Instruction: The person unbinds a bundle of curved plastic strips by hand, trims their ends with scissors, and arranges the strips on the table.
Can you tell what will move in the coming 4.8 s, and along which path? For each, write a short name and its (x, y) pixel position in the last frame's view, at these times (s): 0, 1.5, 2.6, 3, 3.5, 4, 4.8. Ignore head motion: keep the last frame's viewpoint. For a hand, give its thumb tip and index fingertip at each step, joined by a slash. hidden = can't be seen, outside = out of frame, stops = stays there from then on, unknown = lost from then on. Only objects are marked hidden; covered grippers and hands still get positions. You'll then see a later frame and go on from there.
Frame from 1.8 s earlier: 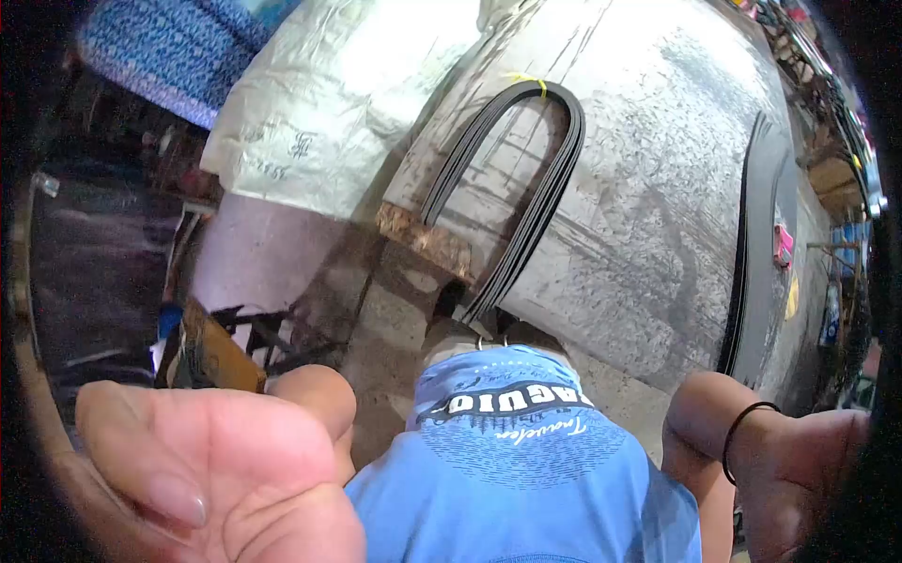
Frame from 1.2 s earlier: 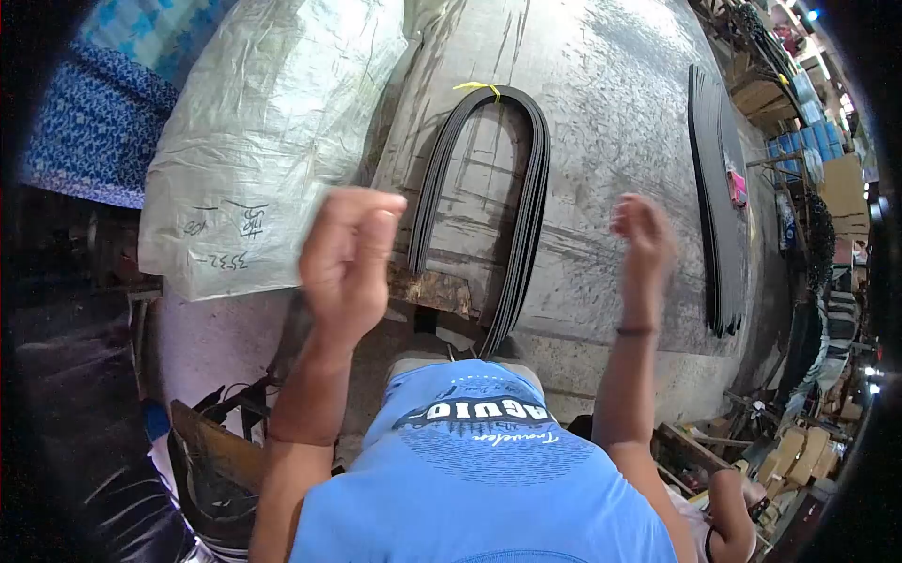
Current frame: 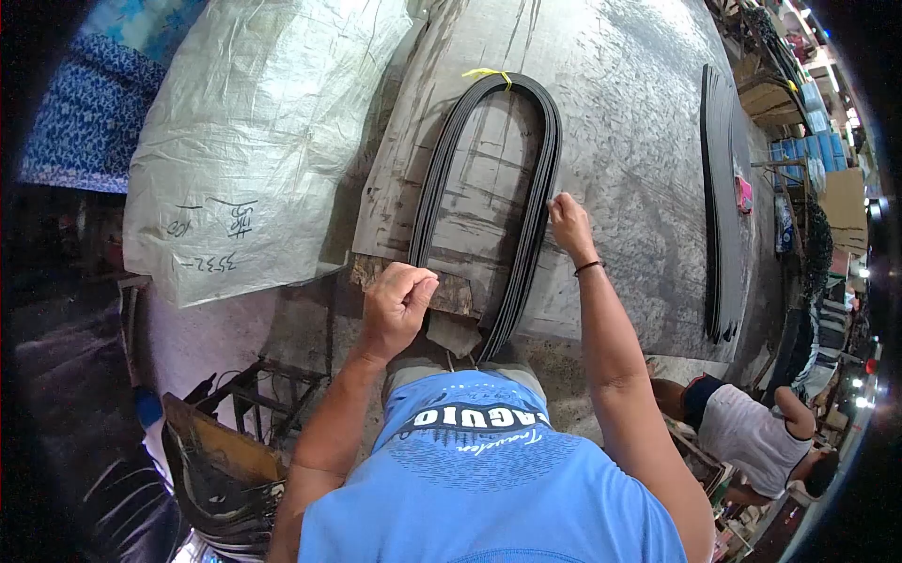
bundle of black plastic strips: (509, 80) (510, 81) (512, 91) (547, 147) (583, 193) (630, 377) (627, 476)
yellow tie string: (502, 76) (502, 76) (514, 85) (554, 137) (591, 186) (652, 383) (658, 489)
left hand: (433, 280)/(431, 278) (554, 263)/(543, 258) (520, 243)/(528, 200) (478, 290)/(496, 250) (610, 214)/(599, 206) (638, 425)/(652, 393) (642, 510)/(648, 494)
right hand: (552, 202)/(557, 208) (563, 204)/(568, 203) (574, 260)/(573, 265) (579, 211)/(582, 210) (577, 271)/(605, 248) (671, 382)/(669, 376) (670, 497)/(665, 495)

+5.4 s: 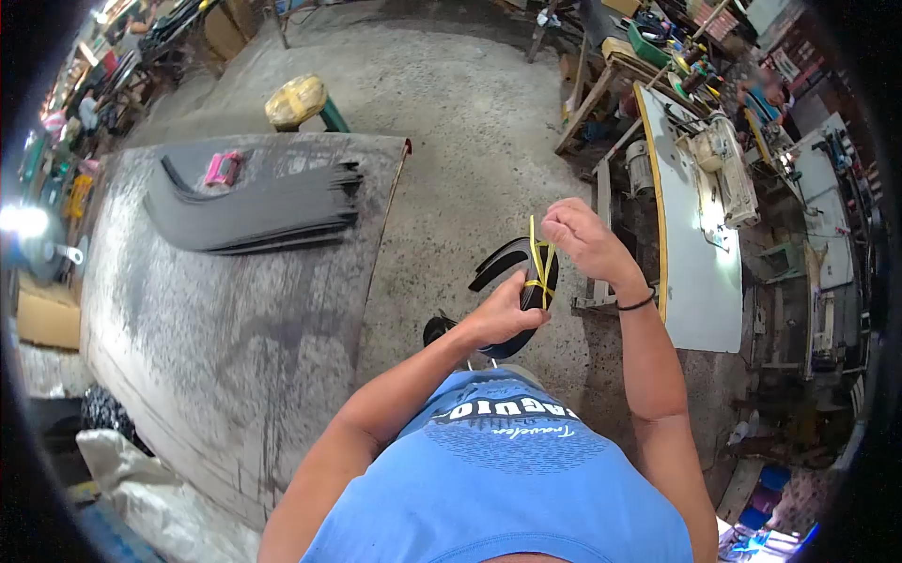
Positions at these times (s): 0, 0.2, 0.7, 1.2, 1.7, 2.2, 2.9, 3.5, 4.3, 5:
bundle of black plastic strips: (538, 281) (535, 256) (543, 207) (556, 203) (555, 193) (550, 193) (557, 206) (545, 197) (509, 151) (503, 48)
yellow tie string: (541, 277) (532, 240) (552, 181) (571, 175) (560, 183) (560, 174) (572, 174) (575, 180) (527, 119) (541, 76)
left hand: (547, 315)/(544, 287) (542, 287)/(538, 260) (555, 236)/(547, 217) (569, 230)/(558, 206) (570, 221)/(560, 198) (565, 222)/(555, 203) (566, 236)/(558, 214) (561, 227)/(554, 201) (521, 168)/(517, 150) (518, 57)/(510, 57)
right hand: (551, 227)/(549, 223) (540, 214)/(549, 213) (559, 173)/(561, 174) (599, 153)/(604, 152) (584, 162)/(581, 160) (564, 152)/(562, 151) (573, 133)/(574, 134) (564, 191)/(567, 195) (627, 144)/(622, 150) (555, 92)/(557, 100)

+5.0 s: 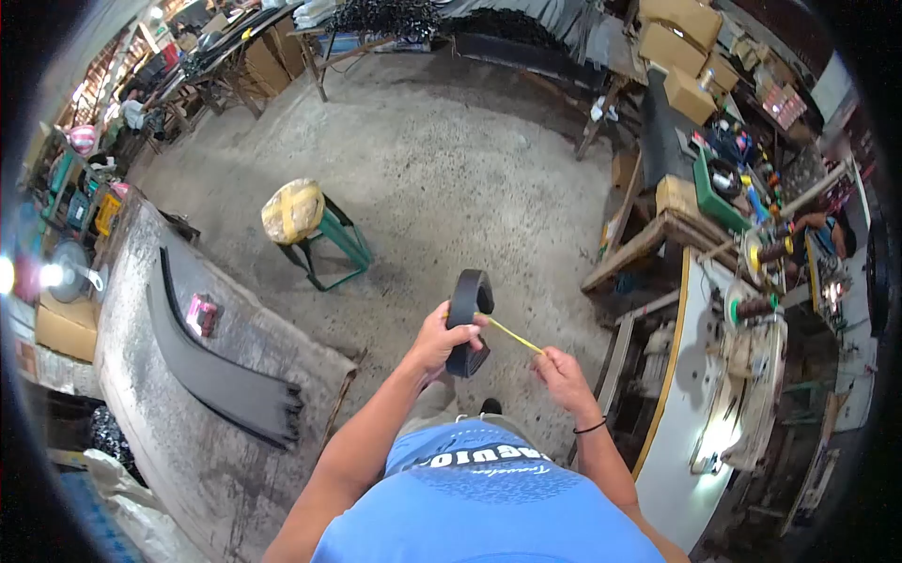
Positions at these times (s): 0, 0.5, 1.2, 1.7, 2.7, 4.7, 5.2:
bundle of black plastic strips: (465, 298) (429, 162) (329, 79) (262, 92) (185, 146) (147, 182) (132, 159)
yellow tie string: (517, 338) (504, 176) (451, 70) (345, 65) (220, 105) hidden hidden
left hand: (478, 329)/(475, 311) (442, 166)/(439, 165) (341, 71)/(337, 79) (270, 84)/(268, 92) (188, 140)/(188, 145) (147, 175)/(150, 180) (134, 154)/(133, 160)
right hand: (533, 361)/(533, 368) (518, 140)/(514, 152) (442, 45)/(443, 53) (340, 55)/(342, 61) (215, 106)/(217, 105) (155, 182)/(155, 184) (127, 177)/(135, 174)

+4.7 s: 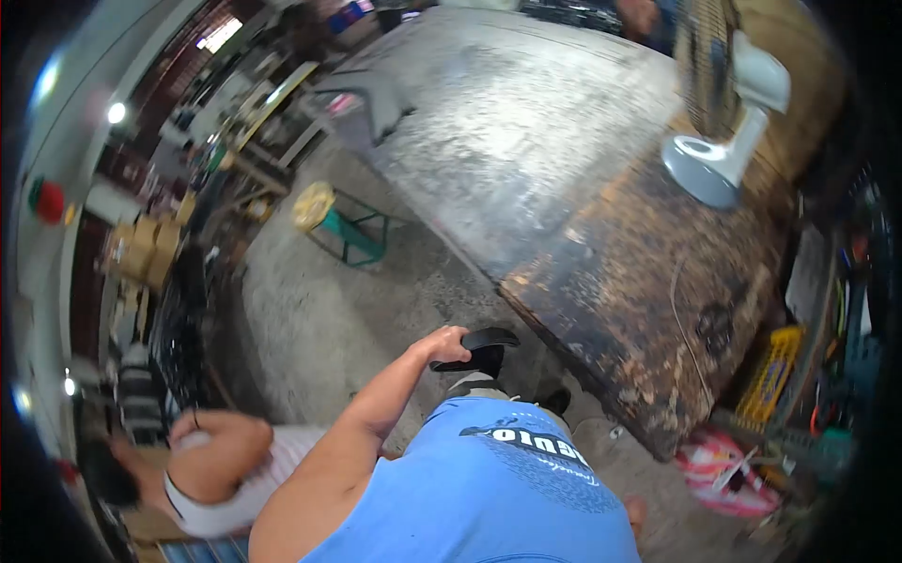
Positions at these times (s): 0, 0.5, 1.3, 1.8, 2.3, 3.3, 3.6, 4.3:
bundle of black plastic strips: (476, 339) (397, 281) (411, 259) (403, 285) (406, 304) (390, 240) (389, 238) (419, 206)
left hand: (468, 357)/(466, 342) (353, 291)/(362, 273) (356, 310)/(355, 289) (356, 284)/(359, 264) (352, 286)/(361, 261) (290, 281)/(284, 271) (278, 284)/(276, 274) (301, 241)/(296, 231)
right hand: (625, 499)/(632, 497) (466, 301)/(451, 316) (373, 185)/(377, 178) (436, 203)/(438, 208) (414, 256)/(385, 219) (441, 177)/(441, 155) (450, 174)/(452, 153) (466, 180)/(483, 166)

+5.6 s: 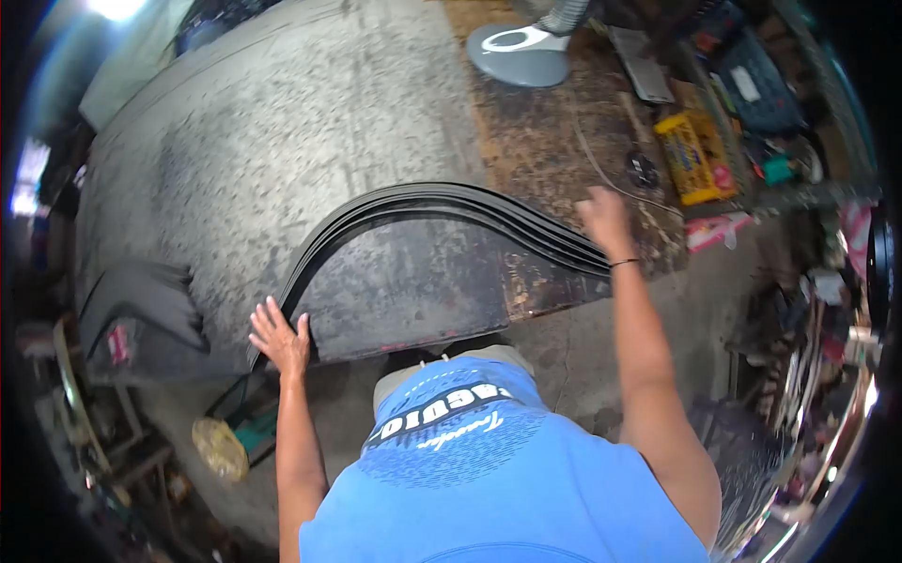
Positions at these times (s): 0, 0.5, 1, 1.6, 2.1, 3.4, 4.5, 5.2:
bundle of black plastic strips: (426, 197) (370, 205) (370, 205) (370, 205) (370, 205) (376, 204) (357, 210) (310, 246)
black-handled scissors: (641, 167) (641, 167) (641, 167) (618, 155) (617, 155) (327, 327) (313, 322) (325, 315)
left hand: (304, 318)/(269, 298) (327, 359)/(295, 355) (326, 327)/(299, 319) (324, 312)/(290, 299) (319, 347)/(292, 346) (292, 284)/(287, 280) (293, 285)/(286, 279) (266, 396)/(267, 400)
right hand: (583, 206)/(592, 194) (645, 171)/(648, 160) (636, 163)/(645, 161) (625, 155)/(631, 150) (616, 150)/(632, 146) (360, 308)/(334, 329) (344, 301)/(320, 327) (378, 289)/(367, 300)

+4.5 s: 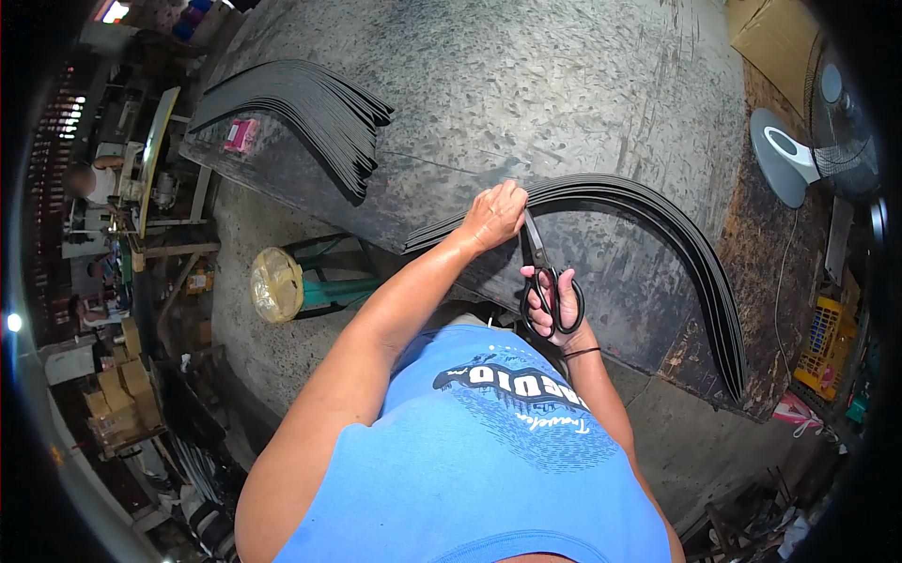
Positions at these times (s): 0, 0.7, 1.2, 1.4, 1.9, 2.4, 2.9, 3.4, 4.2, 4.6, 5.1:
bundle of black plastic strips: (627, 193) (578, 194) stops
black-handled scissors: (544, 270) (609, 283) (608, 259) (620, 249) (645, 221) (618, 180) (591, 182) (595, 184) (638, 182) (683, 236) (684, 236)
single black plastic strip: hidden hidden hidden (577, 177) (636, 166) (637, 151) (650, 160) (655, 163) (617, 141) (567, 171) (567, 171)
left hand: (520, 210)/(520, 201) (397, 287)/(392, 290) (411, 232)/(417, 229) (408, 218)/(411, 219) (452, 115)/(455, 102) (470, 109)/(472, 103) (480, 128)/(486, 121) (487, 131)/(487, 122) (475, 137)/(469, 128) (387, 204)/(392, 214) (402, 255)/(403, 263)
right hand: (574, 267)/(525, 270) (630, 288)/(591, 280) (622, 275)/(587, 258) (635, 277)/(599, 254) (615, 275)/(633, 202) (608, 239)/(621, 157) (586, 236)/(596, 157) (588, 237)/(598, 161) (614, 224)/(630, 159) (658, 266)/(675, 220) (670, 260)/(676, 221)

